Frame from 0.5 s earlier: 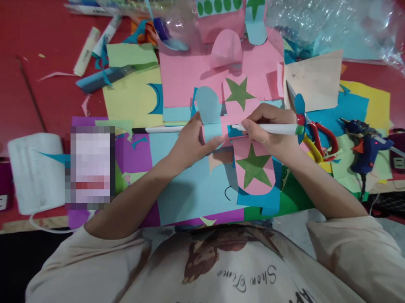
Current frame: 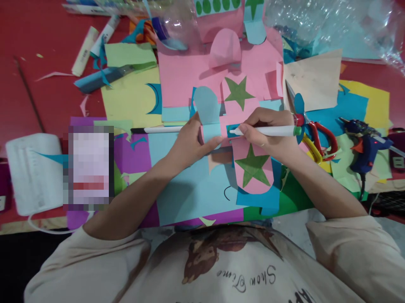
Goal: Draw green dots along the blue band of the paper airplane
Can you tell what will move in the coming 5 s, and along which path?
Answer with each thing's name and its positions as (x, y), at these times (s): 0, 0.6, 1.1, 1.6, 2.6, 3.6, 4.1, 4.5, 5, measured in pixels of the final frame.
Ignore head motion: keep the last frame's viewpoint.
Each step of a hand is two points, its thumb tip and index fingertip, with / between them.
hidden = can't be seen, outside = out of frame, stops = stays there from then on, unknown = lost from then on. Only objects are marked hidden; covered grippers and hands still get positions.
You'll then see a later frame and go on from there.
white marker with green end: (266, 131) (269, 129) (274, 126) (273, 125) (269, 126) stops
right hand: (235, 127)/(248, 137) (237, 126)/(253, 137) (244, 118)/(257, 134) (243, 115)/(256, 132) (239, 117)/(252, 132) (238, 123)/(254, 137) (239, 120)/(250, 135) (241, 116)/(252, 131) (240, 121)/(254, 135)

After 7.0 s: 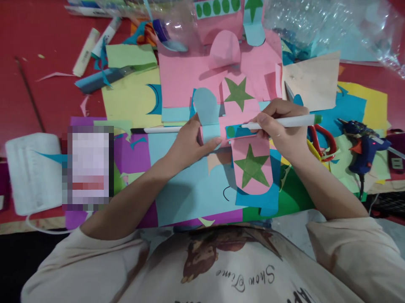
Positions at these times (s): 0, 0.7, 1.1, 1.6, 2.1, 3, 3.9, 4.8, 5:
white marker with green end: (282, 122) (275, 127) (281, 123) (276, 126) (275, 128) (278, 127) (281, 123) (276, 127) (276, 127)
right hand: (252, 112)/(262, 129) (247, 119)/(256, 134) (252, 112)/(261, 128) (248, 117)/(258, 133) (247, 122)/(257, 136) (250, 121)/(262, 135) (253, 111)/(264, 130) (248, 120)/(259, 135) (249, 120)/(257, 135)

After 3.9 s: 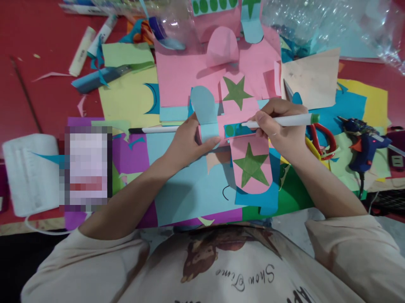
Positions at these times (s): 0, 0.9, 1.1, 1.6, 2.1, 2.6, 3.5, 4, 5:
right hand: (251, 110)/(263, 129) (247, 119)/(258, 134) (248, 119)/(256, 134) (250, 118)/(260, 133) (249, 116)/(260, 131) (250, 110)/(262, 129) (248, 116)/(262, 132) (247, 115)/(257, 131) (249, 114)/(261, 130)

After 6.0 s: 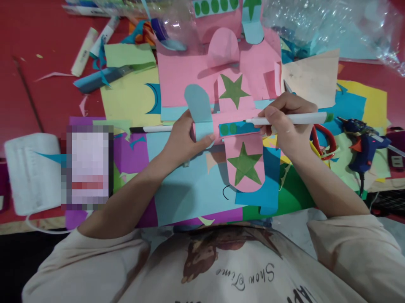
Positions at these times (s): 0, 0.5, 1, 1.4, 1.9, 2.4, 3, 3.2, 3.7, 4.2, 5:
white marker with green end: (289, 119) (277, 122) (274, 125) (274, 126) (281, 122) (280, 120) (275, 124) (275, 125) (275, 126) (277, 125) (278, 121)
right hand: (264, 106)/(264, 123) (251, 113)/(259, 128) (245, 117)/(255, 131) (244, 120)/(256, 134) (251, 115)/(263, 131) (253, 111)/(260, 129) (249, 114)/(256, 129) (248, 116)/(255, 131) (247, 119)/(256, 134) (248, 119)/(259, 133) (251, 113)/(258, 127)

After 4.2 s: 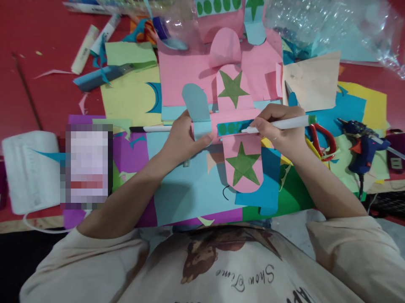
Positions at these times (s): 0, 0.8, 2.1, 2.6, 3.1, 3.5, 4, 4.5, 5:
white marker with green end: (278, 125) (280, 122) (280, 122) (281, 122) (282, 121) (286, 121) (287, 118) (281, 121) (283, 122)
right hand: (250, 119)/(260, 134) (253, 113)/(259, 128) (252, 114)/(262, 131) (253, 114)/(264, 132) (254, 111)/(264, 129) (256, 111)/(262, 129) (263, 102)/(266, 124) (256, 110)/(264, 128) (253, 114)/(265, 130)

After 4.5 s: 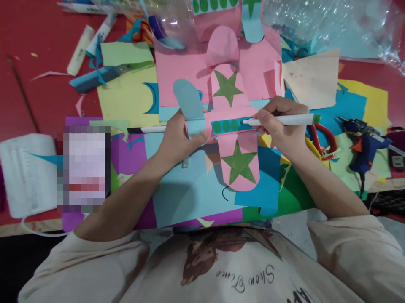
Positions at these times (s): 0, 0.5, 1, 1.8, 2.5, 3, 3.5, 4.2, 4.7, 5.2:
white marker with green end: (280, 120) (282, 121) (289, 116) (284, 119) (282, 121) (284, 118) stops
right hand: (254, 109)/(263, 127) (252, 113)/(264, 130) (260, 103)/(270, 124) (258, 105)/(265, 124) (253, 111)/(263, 129) (255, 107)/(266, 127) (258, 102)/(267, 123) (254, 108)/(268, 127) (259, 101)/(267, 121) (257, 107)/(269, 127)

